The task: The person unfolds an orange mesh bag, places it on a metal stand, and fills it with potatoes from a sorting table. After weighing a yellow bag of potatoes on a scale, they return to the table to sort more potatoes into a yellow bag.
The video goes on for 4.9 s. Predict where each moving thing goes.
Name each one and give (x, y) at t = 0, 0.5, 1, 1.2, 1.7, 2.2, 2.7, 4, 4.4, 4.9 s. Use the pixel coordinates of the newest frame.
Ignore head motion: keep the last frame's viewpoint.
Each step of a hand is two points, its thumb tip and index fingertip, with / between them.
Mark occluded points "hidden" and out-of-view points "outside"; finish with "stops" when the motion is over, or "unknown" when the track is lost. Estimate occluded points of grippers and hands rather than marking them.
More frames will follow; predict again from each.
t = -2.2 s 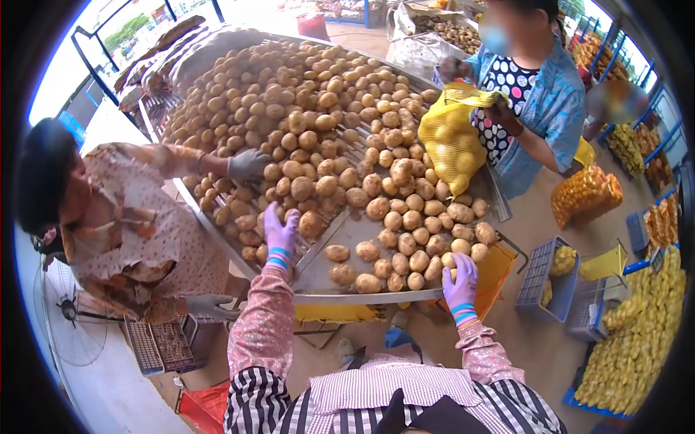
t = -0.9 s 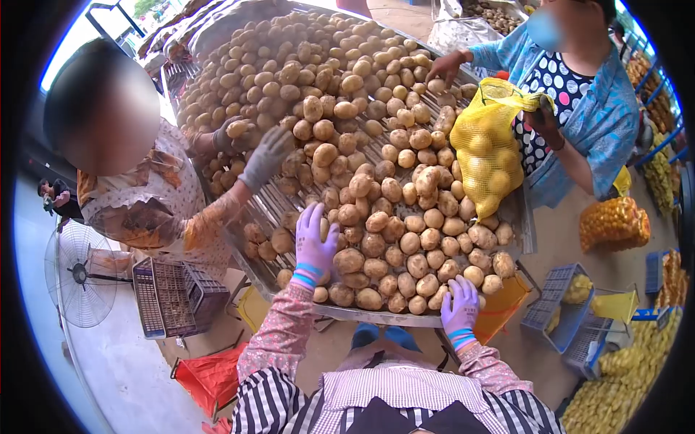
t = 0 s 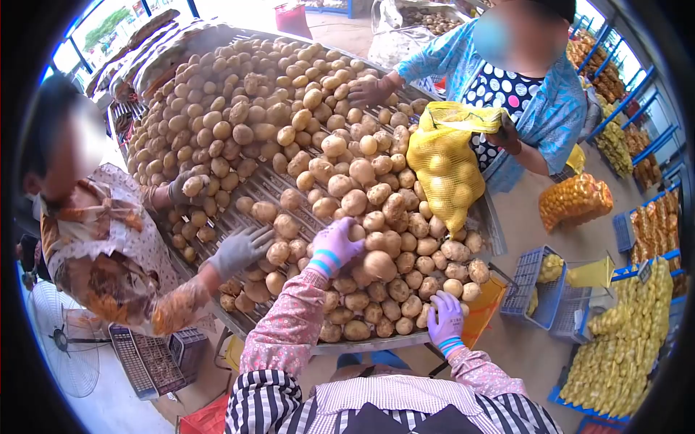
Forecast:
handful of large potatoes: hidden hidden hidden hidden hidden hidden hidden (343, 215) (297, 234) (318, 250)
left hand: (365, 242)/(353, 223) (368, 170)/(363, 158) (381, 229)/(382, 213) (383, 251)/(389, 237) (372, 293)/(380, 276) (367, 301)/(372, 275) (369, 300)/(373, 273) (365, 301)/(366, 275) stops
right hand: (431, 309)/(434, 298) (432, 310)/(438, 297) (432, 311)/(438, 299) (434, 310)/(439, 298) (399, 234)/(399, 219) (310, 190)/(306, 167) (320, 195)/(320, 172) (347, 224)/(339, 203) (296, 248)/(295, 225) (323, 266)/(310, 242)

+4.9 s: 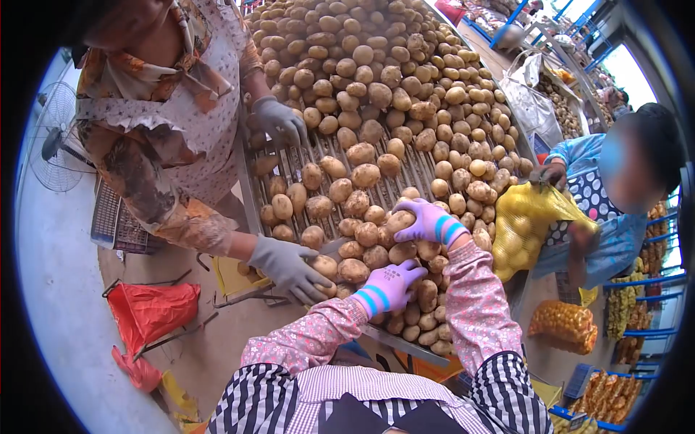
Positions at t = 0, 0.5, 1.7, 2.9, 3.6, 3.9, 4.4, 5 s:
orange mesh bag: (429, 369) (429, 369) (429, 369) (429, 369) (429, 369) (429, 369) (429, 369) (461, 353)
handful of large potatoes: (400, 222) (449, 262) hidden hidden hidden hidden hidden hidden
pair of brown potatoes: (413, 280) (396, 291) hidden hidden hidden hidden hidden hidden
left hand: (410, 293)/(425, 269) (402, 282)/(405, 263) (220, 279)/(228, 276) (381, 318)/(393, 277) (421, 338)/(446, 313) (436, 345)/(463, 332) (462, 372)/(483, 361) (418, 364)/(413, 359)
right hand: (397, 239)/(395, 211) (454, 251)/(440, 246) (248, 281)/(251, 281) (454, 356)/(464, 346) (460, 354)/(461, 348) (459, 361)/(462, 356) (481, 367)/(485, 362) (494, 342)/(499, 340)

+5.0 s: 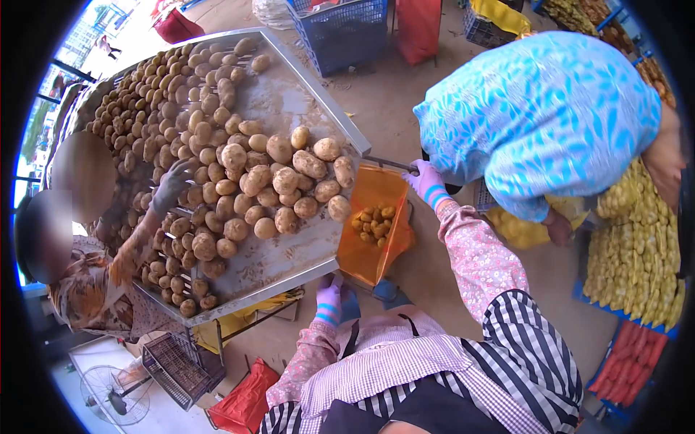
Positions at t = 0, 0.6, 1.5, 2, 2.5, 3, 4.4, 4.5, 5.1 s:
orange mesh bag: (374, 226) (373, 224) (370, 243) stops
metal bag stand: (391, 164) (385, 158) (197, 185) stops
handful of small potatoes: hidden hidden hidden hidden hidden hidden (208, 164) (214, 168) (171, 145)
left hand: (341, 277)/(339, 274) (345, 285)/(345, 284) (272, 207)/(261, 185) (214, 254)/(197, 238) (217, 241)/(204, 221) (246, 213)/(237, 190) (209, 172)/(208, 156) (211, 176)/(212, 160) (159, 144)/(176, 130)
right hand: (401, 176)/(411, 167) (405, 173)/(411, 160) (277, 184)/(283, 157) (262, 179)/(263, 162) (232, 212)/(220, 190) (269, 223)/(262, 200) (319, 136)/(329, 97) stops

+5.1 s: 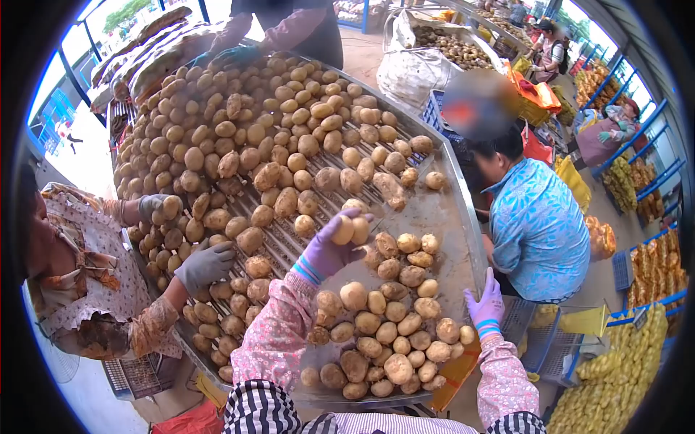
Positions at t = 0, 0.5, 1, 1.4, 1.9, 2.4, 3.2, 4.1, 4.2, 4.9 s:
handful of smooth pale potatoes: hidden hidden hidden hidden hidden hidden hidden (419, 321) (416, 321) (297, 353)
left hand: (338, 219)/(359, 212) (387, 152)/(378, 139) (399, 194)/(403, 180) (408, 266)/(415, 248) (430, 306)/(438, 291) (424, 333)/(439, 305) (428, 338)/(436, 308) (418, 338)/(419, 305) (419, 336)/(420, 306) (281, 339)/(299, 326)
right hand: (467, 293)/(493, 267) (466, 293)/(494, 267) (465, 292)/(493, 267) (467, 292)/(493, 266) (470, 292)/(494, 267) (471, 293)/(495, 269) (471, 291)/(494, 268) (443, 316)/(456, 295) (421, 331)/(429, 310) (395, 320)/(401, 300)

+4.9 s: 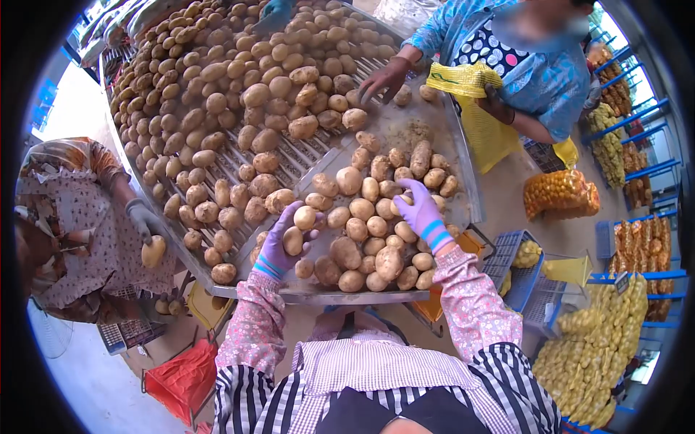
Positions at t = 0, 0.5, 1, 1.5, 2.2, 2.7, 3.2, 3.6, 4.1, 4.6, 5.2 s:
handful of smooth pale potatoes: (299, 229) (324, 209) (364, 198) (351, 203) (355, 223) (309, 254) (323, 276) (285, 315) (193, 385) (168, 407) hidden
small pale potato: hidden hidden hidden (419, 239) (402, 208) (335, 213) (325, 268) (284, 302) (187, 378) hidden hidden
left hand: (284, 211)/(302, 202) (323, 216)/(323, 198) (365, 209)/(359, 190) (363, 212)/(355, 200) (359, 229)/(350, 212) (293, 247)/(315, 234) (284, 271)/(311, 251) (251, 315)/(276, 289) (186, 388)/(187, 372) (172, 421)/(174, 409) (212, 365)/(220, 357)
right hand: (394, 199)/(399, 181) (378, 207)/(383, 189) (398, 224)/(400, 207) (418, 241)/(423, 224) (397, 214)/(401, 195) (334, 225)/(334, 202) (329, 285)/(326, 253) (287, 317)/(284, 286) (184, 388)/(181, 372) (160, 412)/(160, 399) (274, 352)/(278, 343)

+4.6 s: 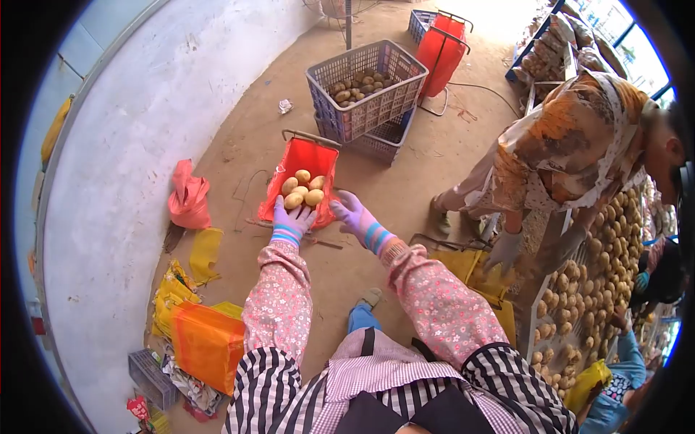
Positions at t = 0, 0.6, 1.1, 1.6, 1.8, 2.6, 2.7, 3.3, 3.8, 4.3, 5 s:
large muddy oval potato: hidden hidden (532, 400) (529, 407) (528, 410) (523, 422) (524, 421) (544, 396) stops
left hand: (277, 196)/(295, 198) (447, 300)/(446, 301) (539, 317)/(555, 297) (535, 329)/(562, 312) (531, 349)/(555, 335) (555, 387)/(548, 394) (554, 388)/(549, 396) (551, 382)/(548, 383) (548, 366)/(555, 355) (533, 400)/(546, 383) (572, 385)/(577, 373)
right hand: (333, 204)/(340, 195) (480, 359)/(474, 354) (489, 423)/(487, 417) (535, 401)/(547, 402) (526, 402)/(540, 400) (531, 433)/(532, 423) (533, 432)/(532, 422) (532, 408)/(543, 405) (531, 416)/(534, 416) (523, 414)/(533, 420) (541, 421)/(547, 423)

